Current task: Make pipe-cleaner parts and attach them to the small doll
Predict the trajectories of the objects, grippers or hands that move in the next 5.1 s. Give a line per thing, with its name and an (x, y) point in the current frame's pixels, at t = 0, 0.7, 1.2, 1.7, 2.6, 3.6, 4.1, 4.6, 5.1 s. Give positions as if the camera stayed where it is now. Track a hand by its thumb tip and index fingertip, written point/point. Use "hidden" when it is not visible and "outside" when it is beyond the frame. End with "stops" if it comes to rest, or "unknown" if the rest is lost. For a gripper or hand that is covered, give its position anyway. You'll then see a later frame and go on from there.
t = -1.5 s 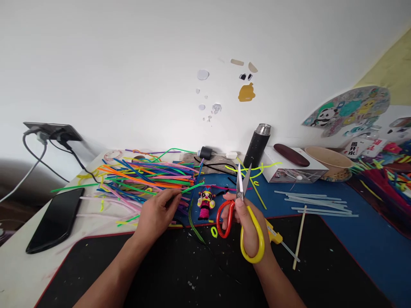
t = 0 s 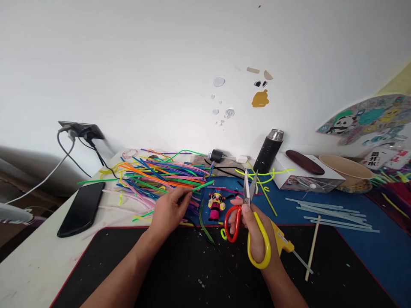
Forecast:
red and yellow handled scissors: (248, 218) (226, 236) (221, 235) (222, 236) (241, 223) (247, 223) (241, 225) (220, 238) (219, 240)
long green pipe cleaner: (193, 190) (202, 197) (190, 187) (199, 194) (189, 186) (191, 187) (191, 187) (194, 191) (202, 199)
left hand: (190, 194)/(193, 194) (197, 200)/(201, 202) (188, 191)/(189, 194) (195, 198)/(198, 199) (187, 190)/(187, 188) (188, 191)/(187, 192) (188, 192)/(188, 193) (190, 194)/(191, 195) (198, 203)/(198, 205)
right hand: (243, 205)/(232, 203) (212, 223)/(208, 226) (210, 225)/(205, 229) (205, 231)/(204, 228) (233, 210)/(223, 212) (240, 209)/(229, 208) (234, 210)/(224, 211) (205, 234)/(204, 230) (202, 239)/(202, 231)

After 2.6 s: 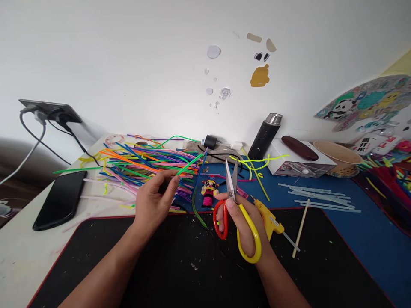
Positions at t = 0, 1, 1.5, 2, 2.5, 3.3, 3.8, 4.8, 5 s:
red and yellow handled scissors: (235, 210) (241, 210) (235, 212) (213, 226) (211, 227) (212, 226) (217, 224) (213, 225) (213, 225)
long green pipe cleaner: (179, 173) (181, 174) (182, 174) (184, 178) (193, 187) (199, 193) (194, 191) (197, 192) (198, 193)
left hand: (178, 177)/(178, 176) (178, 179)/(177, 180) (179, 180)/(178, 181) (181, 182)/(181, 183) (189, 191)/(190, 193) (193, 193)/(194, 199) (195, 195)/(193, 189) (194, 196)/(194, 197) (194, 196)/(195, 197)
right hand: (227, 197)/(216, 199) (235, 196)/(223, 195) (228, 198)/(217, 198) (197, 222)/(196, 218) (194, 227)/(194, 218) (195, 227)/(194, 221) (198, 220)/(199, 219) (196, 222)/(198, 224) (197, 220)/(200, 227)

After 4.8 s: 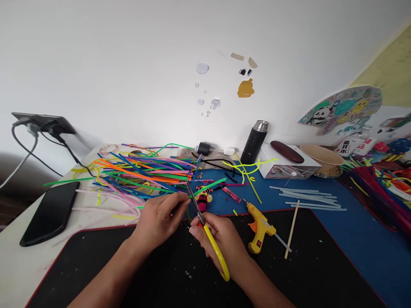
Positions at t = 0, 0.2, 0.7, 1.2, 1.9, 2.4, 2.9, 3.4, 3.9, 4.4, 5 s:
red and yellow handled scissors: (206, 230) (206, 229) (203, 235) (180, 273) (171, 269) stops
long green pipe cleaner: (189, 198) (190, 198) (172, 181) (122, 186) (190, 152) (189, 158) stops
short green pipe cleaner piece: hidden (207, 186) (208, 179) (208, 179) (208, 179) (215, 181) (224, 194) (220, 205) (232, 206) (226, 200) (218, 202)
small neon yellow pipe-cleaner ring: hidden hidden hidden (212, 221) (212, 221) (212, 221) (212, 221) (212, 221) (212, 221) (213, 220) (207, 210)
left hand: (187, 201)/(187, 203) (187, 202)/(188, 203) (171, 186)/(172, 188) (126, 161)/(128, 158) (201, 168)/(208, 169) (208, 171)/(209, 175) (229, 209)/(222, 211) (223, 216)/(216, 218) (211, 219)/(209, 220) (211, 221)/(210, 221) (208, 209)/(206, 209)
right hand: (189, 227)/(192, 229) (191, 226)/(194, 233) (183, 234)/(189, 243) (166, 301)/(185, 272) (178, 254)/(177, 254) (226, 198)/(218, 201) (225, 195)/(221, 197) (218, 200)/(215, 205) (229, 194)/(223, 204) (225, 196)/(220, 207) (218, 202)/(215, 211)

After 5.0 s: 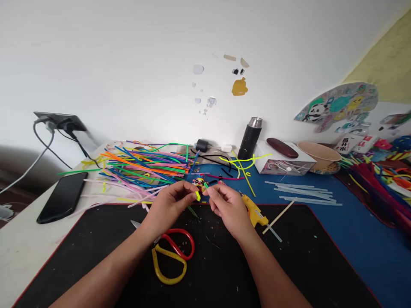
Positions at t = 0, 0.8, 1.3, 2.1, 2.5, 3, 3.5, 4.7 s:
short green pipe cleaner piece: (207, 187) (201, 194) (204, 191) (205, 193) (204, 193) (202, 190) (200, 194) (197, 194)
right hand: (207, 187)/(205, 197) (197, 196)/(199, 202) (199, 193)/(201, 201) (199, 194)/(200, 201) (198, 195)/(199, 201) (203, 189)/(200, 197) (201, 193)/(198, 197) (201, 192)/(199, 198)

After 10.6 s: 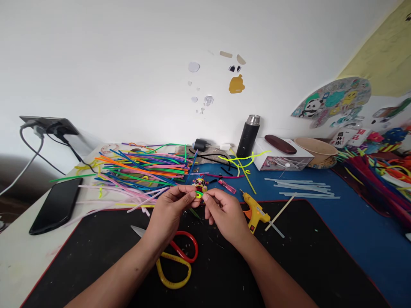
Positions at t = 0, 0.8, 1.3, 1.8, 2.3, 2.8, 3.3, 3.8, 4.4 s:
left hand: (198, 192)/(194, 190) (201, 193)/(196, 192) (202, 195)/(198, 194) (204, 198)/(199, 197) (201, 193)/(196, 194) stops
right hand: (204, 195)/(201, 203) (204, 197)/(199, 196) (206, 197)/(200, 198) (208, 197)/(203, 199) (207, 194)/(201, 194) (205, 195)/(199, 199) stops

